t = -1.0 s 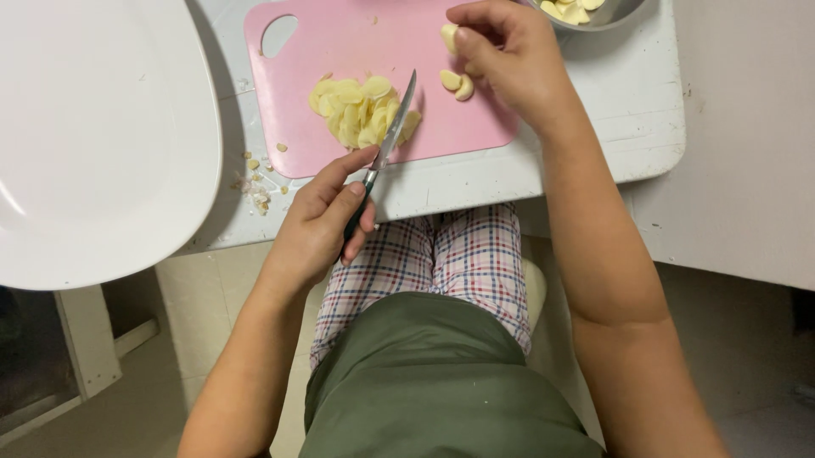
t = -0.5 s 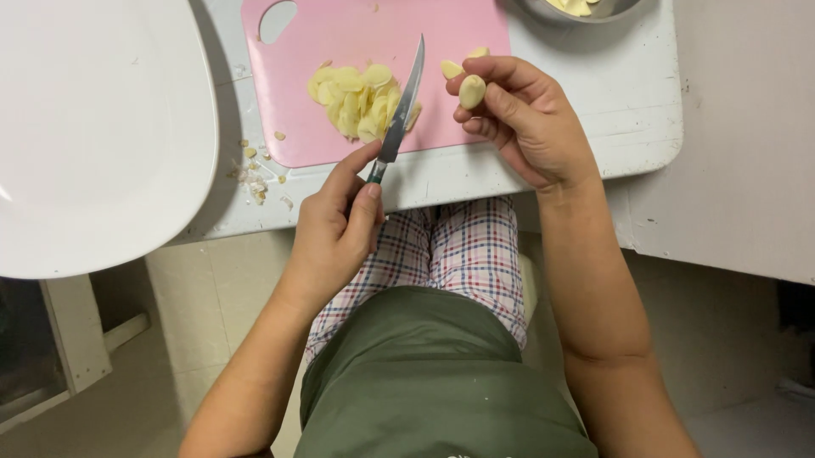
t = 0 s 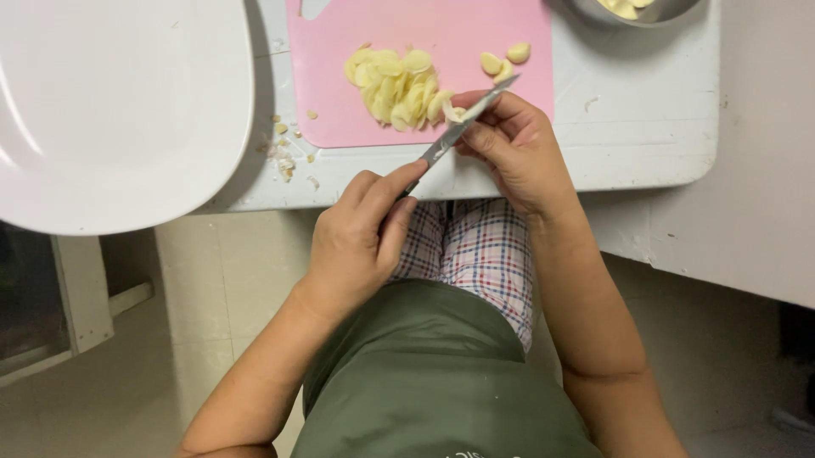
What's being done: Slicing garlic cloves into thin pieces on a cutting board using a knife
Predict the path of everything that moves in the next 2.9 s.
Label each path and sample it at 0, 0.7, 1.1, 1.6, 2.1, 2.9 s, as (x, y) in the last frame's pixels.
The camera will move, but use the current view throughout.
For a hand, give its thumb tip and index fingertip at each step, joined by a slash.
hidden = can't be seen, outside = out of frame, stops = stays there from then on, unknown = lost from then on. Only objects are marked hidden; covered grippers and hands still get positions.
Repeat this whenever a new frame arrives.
small knife with dark green handle: (441, 145) (301, 179) (312, 184) (316, 186) (316, 183) (304, 179)
peeled garlic clove: (466, 112) (335, 134) (329, 133) (334, 135) (335, 135) (359, 127)
left hand: (408, 201)/(419, 165) (297, 254)/(292, 203) (301, 259)/(299, 204) (303, 263)/(304, 208) (301, 263)/(307, 204) (295, 270)/(299, 203)
right hand: (460, 126)/(457, 103) (332, 137)/(333, 127) (328, 138)/(328, 127) (334, 137)/(336, 132) (332, 137)/(334, 133) (358, 128)/(352, 115)

